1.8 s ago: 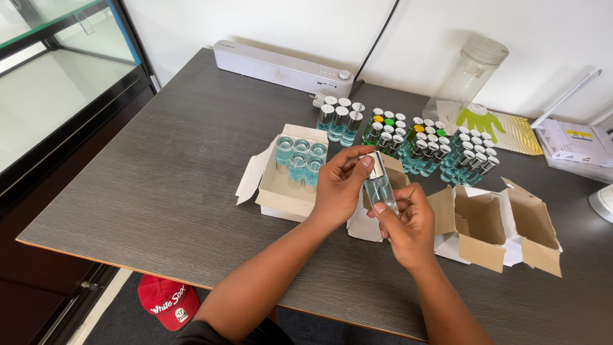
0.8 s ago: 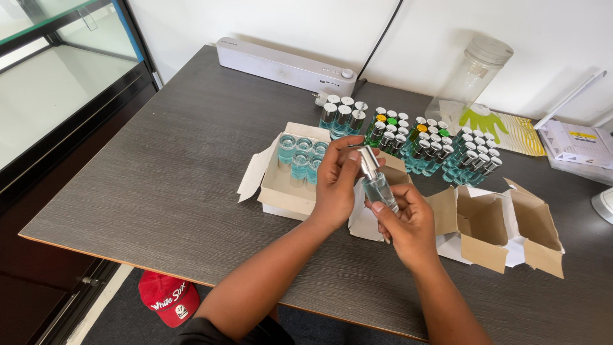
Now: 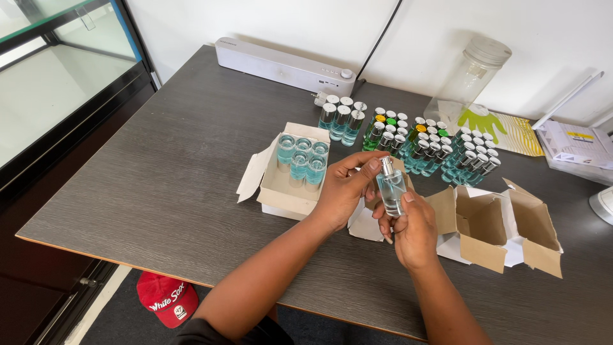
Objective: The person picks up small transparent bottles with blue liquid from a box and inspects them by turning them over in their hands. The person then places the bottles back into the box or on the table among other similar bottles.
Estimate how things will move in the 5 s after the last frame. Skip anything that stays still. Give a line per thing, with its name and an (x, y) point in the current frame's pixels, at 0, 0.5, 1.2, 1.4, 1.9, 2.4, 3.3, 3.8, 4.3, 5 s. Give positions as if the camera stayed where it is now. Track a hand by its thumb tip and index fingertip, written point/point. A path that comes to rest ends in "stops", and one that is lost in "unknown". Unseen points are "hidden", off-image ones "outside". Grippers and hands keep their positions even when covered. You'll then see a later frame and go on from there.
right hand: (406, 193)/(382, 196) (378, 203)/(394, 189) (395, 196)/(391, 195) (397, 194)/(390, 196) (399, 191)/(387, 195) (375, 209)/(392, 191) (382, 203)/(388, 194) (391, 198)/(386, 198) (378, 205)/(392, 188) (381, 205)/(394, 190)

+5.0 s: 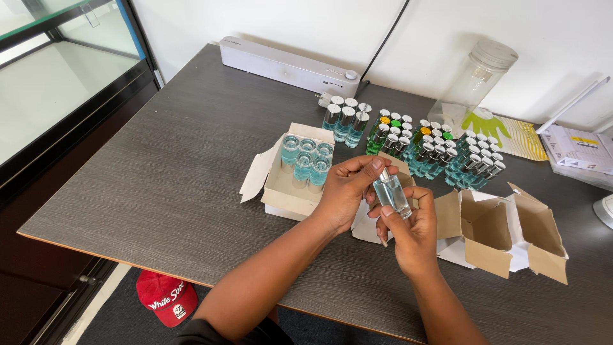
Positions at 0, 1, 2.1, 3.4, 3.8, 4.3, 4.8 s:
left hand: (386, 160)/(391, 160) (376, 154)/(382, 154) stops
right hand: (386, 208)/(400, 193) (380, 209)/(396, 191) (385, 208)/(400, 196) (384, 205)/(393, 195) (395, 200)/(390, 201) (380, 208)/(395, 192) (397, 197)/(393, 197)

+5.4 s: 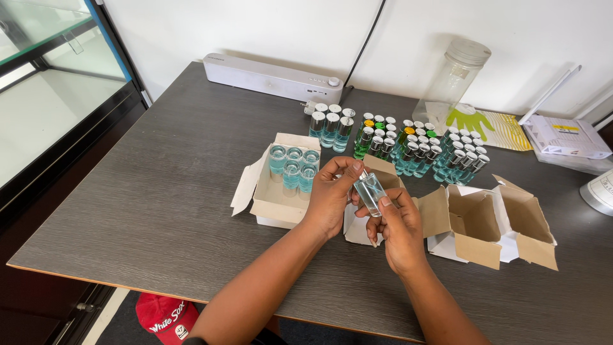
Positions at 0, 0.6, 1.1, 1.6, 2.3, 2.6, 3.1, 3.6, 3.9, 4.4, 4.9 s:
right hand: (384, 198)/(378, 200) (386, 198)/(379, 200) (389, 198)/(380, 200) (368, 208)/(386, 190) (374, 203)/(377, 196) (382, 199)/(371, 202) (389, 195)/(366, 198) (365, 209)/(380, 194) (367, 207)/(377, 194) (370, 204)/(375, 196) (377, 201)/(372, 197)

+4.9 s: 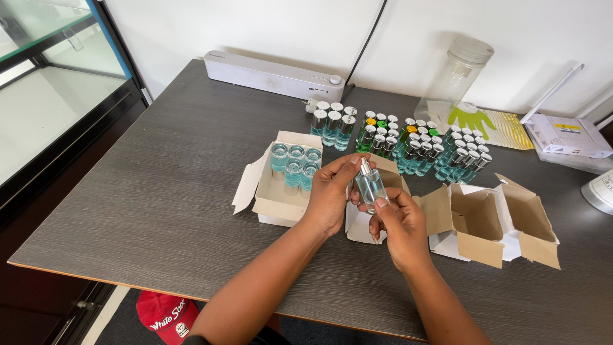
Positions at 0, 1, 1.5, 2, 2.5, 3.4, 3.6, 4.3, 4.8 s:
left hand: (362, 157)/(370, 155) (361, 155)/(369, 159) (364, 160)/(366, 159) (362, 157)/(368, 159) (364, 159)/(369, 160) (360, 157)/(364, 158) (360, 156)/(364, 157) (360, 156)/(363, 159) (361, 156)/(361, 164)
right hand: (380, 200)/(375, 196) (379, 201)/(376, 199) (378, 202)/(379, 197) (373, 206)/(380, 195) (387, 197)/(371, 199) (374, 206)/(382, 193) (380, 202)/(378, 194) (368, 210)/(383, 191) (367, 210)/(383, 196)

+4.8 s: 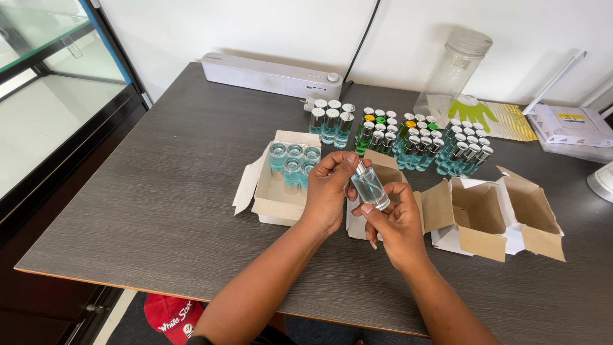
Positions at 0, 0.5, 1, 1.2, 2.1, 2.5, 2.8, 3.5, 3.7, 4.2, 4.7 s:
right hand: (365, 207)/(382, 193) (370, 204)/(379, 193) (378, 200)/(372, 200) (384, 197)/(367, 203) (363, 211)/(381, 193) (367, 206)/(381, 192) (372, 203)/(379, 191) (382, 197)/(370, 198) (384, 196)/(368, 200) (378, 199)/(370, 198) (367, 207)/(381, 193)

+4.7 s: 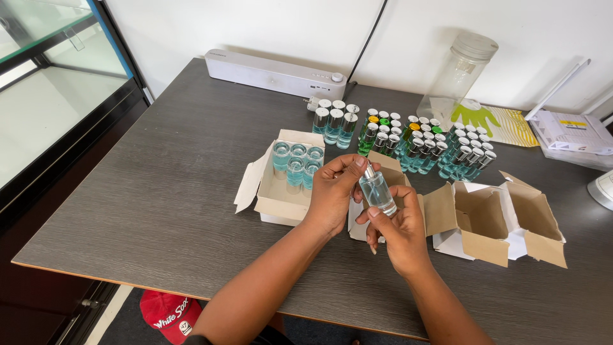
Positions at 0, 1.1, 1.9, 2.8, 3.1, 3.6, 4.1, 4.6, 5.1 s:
right hand: (372, 209)/(385, 195) (394, 198)/(367, 206) (373, 207)/(390, 192) (394, 198)/(380, 198) (399, 197)/(375, 201) (403, 196)/(374, 197) (376, 210)/(391, 194) (387, 204)/(383, 199) (397, 198)/(375, 204)

